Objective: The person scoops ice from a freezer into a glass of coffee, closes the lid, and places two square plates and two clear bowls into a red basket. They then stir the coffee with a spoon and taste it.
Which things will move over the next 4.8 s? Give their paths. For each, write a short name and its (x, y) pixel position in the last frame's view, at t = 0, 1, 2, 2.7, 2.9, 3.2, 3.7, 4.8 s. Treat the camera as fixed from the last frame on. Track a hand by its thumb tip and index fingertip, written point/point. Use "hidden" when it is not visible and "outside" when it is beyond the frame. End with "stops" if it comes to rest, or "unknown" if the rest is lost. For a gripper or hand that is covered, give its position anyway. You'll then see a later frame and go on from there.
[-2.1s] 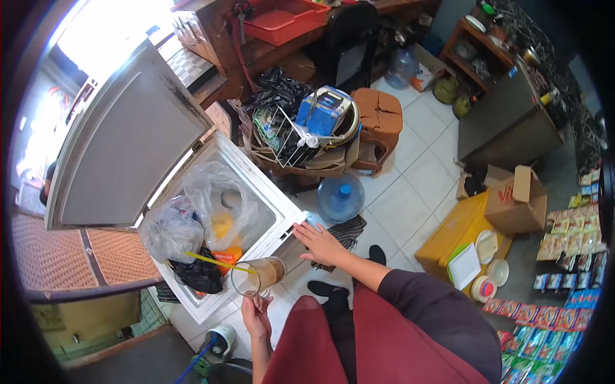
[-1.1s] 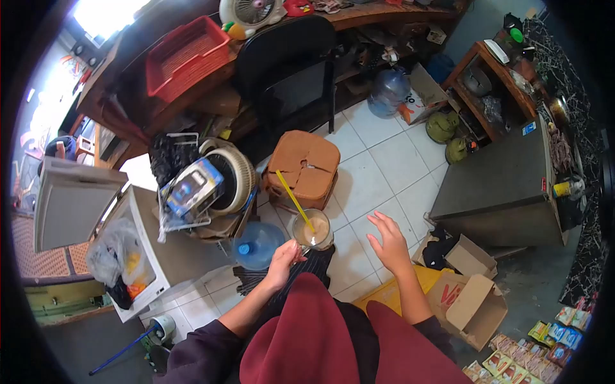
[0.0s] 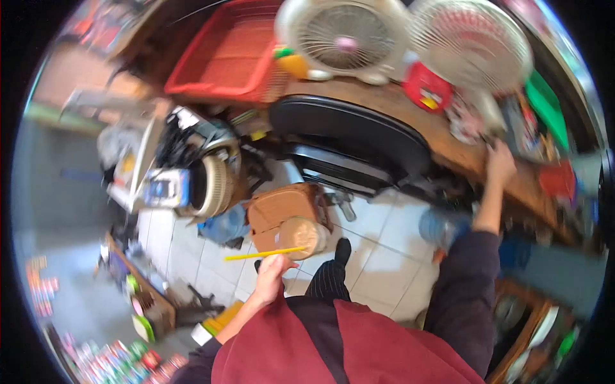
glass mug of coffee with yellow straw: (301, 238) (139, 309) (96, 206) (93, 178) (92, 175) (91, 171) (89, 169) (86, 172)
metal ice scoop: hidden hidden hidden hidden hidden hidden (96, 150) (100, 164)
black-handled knife: (490, 142) (139, 270) (135, 162) (138, 158) hidden hidden hidden (137, 161)
left hand: (278, 256)/(283, 269) (140, 320)/(146, 325) (90, 210)/(94, 213) (89, 178)/(91, 183) (87, 176)/(88, 182) (86, 173)/(87, 179) (83, 172)/(85, 177) (80, 175)/(83, 179)
right hand: (491, 146)/(497, 140) (140, 272)/(141, 268) (134, 157)/(137, 158) (137, 158)/(140, 158) (138, 156)/(142, 153) (141, 153)/(145, 151) (100, 144)/(101, 148) (138, 158)/(140, 159)

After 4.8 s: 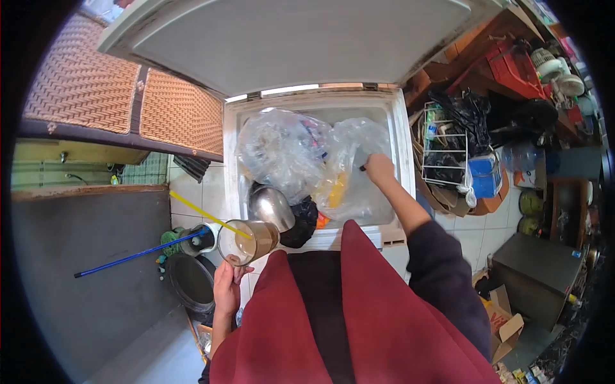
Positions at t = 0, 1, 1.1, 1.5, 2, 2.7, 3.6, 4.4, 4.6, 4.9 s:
glass mug of coffee with yellow straw: (247, 242) (286, 234) (289, 235) (289, 243) (289, 247) (289, 243) (291, 248) (281, 244) (283, 241) (287, 239)
black-handled knife: (363, 168) hidden hidden hidden hidden hidden hidden hidden (361, 180) (354, 185)
left hand: (225, 261)/(240, 267) (266, 251)/(276, 265) (266, 251)/(276, 265) (267, 262)/(278, 275) (268, 264)/(276, 278) (268, 262)/(276, 276) (272, 264)/(277, 279) (262, 261)/(270, 276) (264, 257)/(272, 272) (269, 258)/(276, 273)
right hand: (369, 162)/(373, 163) (360, 163)/(361, 165) (359, 167)/(362, 171) (364, 147)/(363, 147) (357, 162)/(358, 163) (359, 126)/(362, 123) (358, 149)/(357, 141) (353, 151)/(354, 140) (359, 171)/(364, 160) (357, 173)/(359, 164)

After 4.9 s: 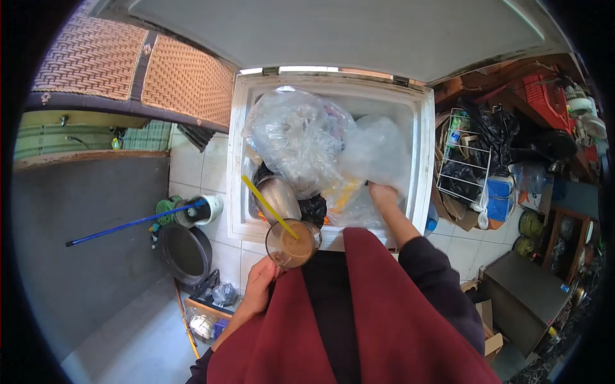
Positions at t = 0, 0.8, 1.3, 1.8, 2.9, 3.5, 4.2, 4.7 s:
glass mug of coffee with yellow straw: (292, 243) (291, 256) (295, 261) (289, 262) (292, 266) (293, 266) (301, 251) (341, 244)
black-handled knife: (367, 183) hidden hidden hidden hidden hidden (388, 204) (469, 208)
left hand: (270, 262)/(276, 277) (271, 274)/(276, 288) (274, 279)/(281, 290) (268, 281)/(279, 289) (269, 281)/(284, 287) (270, 280)/(280, 290) (273, 261)/(273, 273) (311, 251)/(306, 264)
right hand: (372, 171)/(376, 162) (378, 172)/(381, 175) (374, 168)/(375, 166) (376, 166)/(377, 161) (375, 169)/(377, 172) (375, 157)/(377, 154) (394, 208)/(400, 205) (479, 220)/(476, 207)

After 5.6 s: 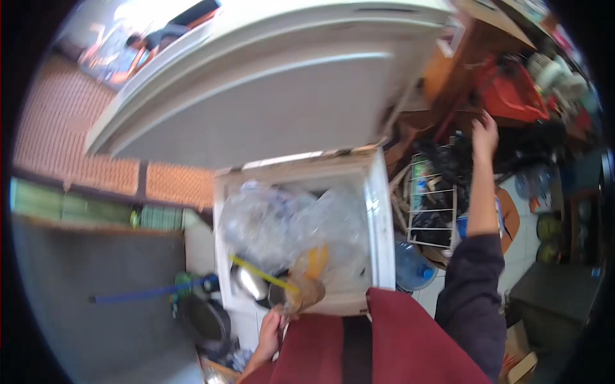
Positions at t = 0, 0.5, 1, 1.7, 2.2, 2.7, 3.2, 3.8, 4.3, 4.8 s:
glass mug of coffee with yellow straw: (302, 292) (243, 336) (247, 342) (260, 329) (246, 332) (248, 335) (255, 335) (248, 329) (283, 282) (321, 268)
metal ice scoop: (251, 281) (247, 278) (337, 254) hidden hidden hidden (351, 243) (350, 246) (351, 241) (344, 253)
clear plastic ice bag with yellow print: (330, 233) (330, 233) (330, 233) (330, 240) (334, 240) (330, 244) (335, 238) (330, 239) (309, 257) (309, 257)
left hand: (274, 310)/(284, 317) (234, 353)/(245, 360) (234, 357)/(245, 364) (245, 344)/(256, 353) (233, 346)/(244, 355) (237, 349)/(247, 358) (242, 350)/(251, 359) (236, 343)/(245, 353) (267, 299)/(275, 307) (303, 278)/(304, 282)
right hand: (476, 120)/(483, 110) (238, 276)/(234, 271) (343, 254)/(350, 249) (336, 233)/(336, 230) (341, 232)/(340, 232) (344, 241)/(341, 235) (345, 241)/(341, 238) (350, 250)/(346, 243) (345, 245)/(341, 237) (358, 266)/(358, 253)

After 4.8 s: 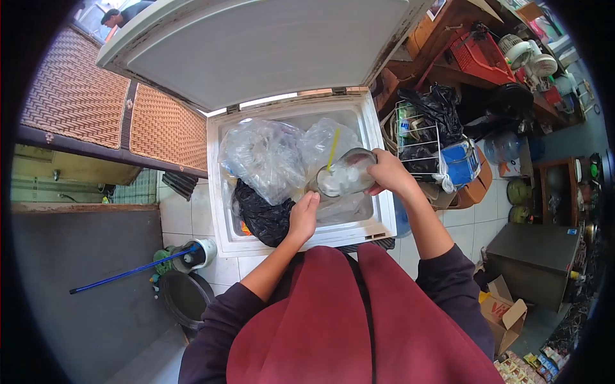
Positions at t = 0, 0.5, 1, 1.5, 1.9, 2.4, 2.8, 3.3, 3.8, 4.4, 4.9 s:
glass mug of coffee with yellow straw: (332, 183) (313, 191) (299, 227) (292, 239) (291, 243) (292, 239) (292, 241) (293, 243) (297, 242) (293, 243) (299, 244)
metal ice scoop: (350, 173) (373, 161) hidden hidden hidden hidden hidden (336, 177) hidden hidden (339, 187)
clear plastic ice bag with yellow print: (332, 154) (332, 154) (332, 154) (319, 167) (318, 170) (323, 167) (320, 170) (321, 168) (322, 168) (327, 173) (327, 170)
left hand: (316, 194)/(314, 203) (297, 207)/(304, 215) (283, 239)/(291, 251) (277, 255)/(291, 256) (275, 260)/(289, 260) (278, 255)/(292, 253) (278, 259)/(291, 257) (280, 258)/(293, 258) (283, 256)/(291, 266) (281, 257)/(288, 269) (287, 258)/(296, 266)
right hand: (373, 169)/(368, 162) (386, 165)/(389, 153) (335, 165)/(336, 162) (341, 155)/(342, 156) (330, 162)/(334, 158) (335, 170)/(336, 169) (340, 171)/(338, 171) (341, 164)/(341, 165) (336, 210)/(337, 191) (336, 188)/(334, 179) (330, 166)/(331, 161)

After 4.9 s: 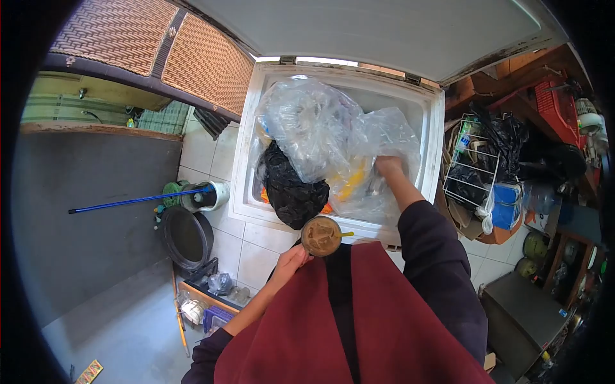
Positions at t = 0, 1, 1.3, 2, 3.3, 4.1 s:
glass mug of coffee with yellow straw: (321, 236) (339, 208) (341, 206) (344, 187) hidden (305, 217)
metal ice scoop: (378, 179) (396, 177) (414, 150) (430, 146) (411, 163) hidden
clear plastic ice bag with yellow print: (376, 161) (402, 188) (402, 188) (402, 188) (391, 174) (382, 167)
left hand: (302, 248)/(310, 258) (313, 219)/(312, 233) (314, 214)/(313, 231) (316, 196)/(318, 209) unknown
right hand: (376, 154)/(378, 149) (423, 168)/(420, 161) (448, 158)/(442, 144) (465, 153)/(468, 140) (435, 160)/(438, 157) (384, 135)/(386, 124)

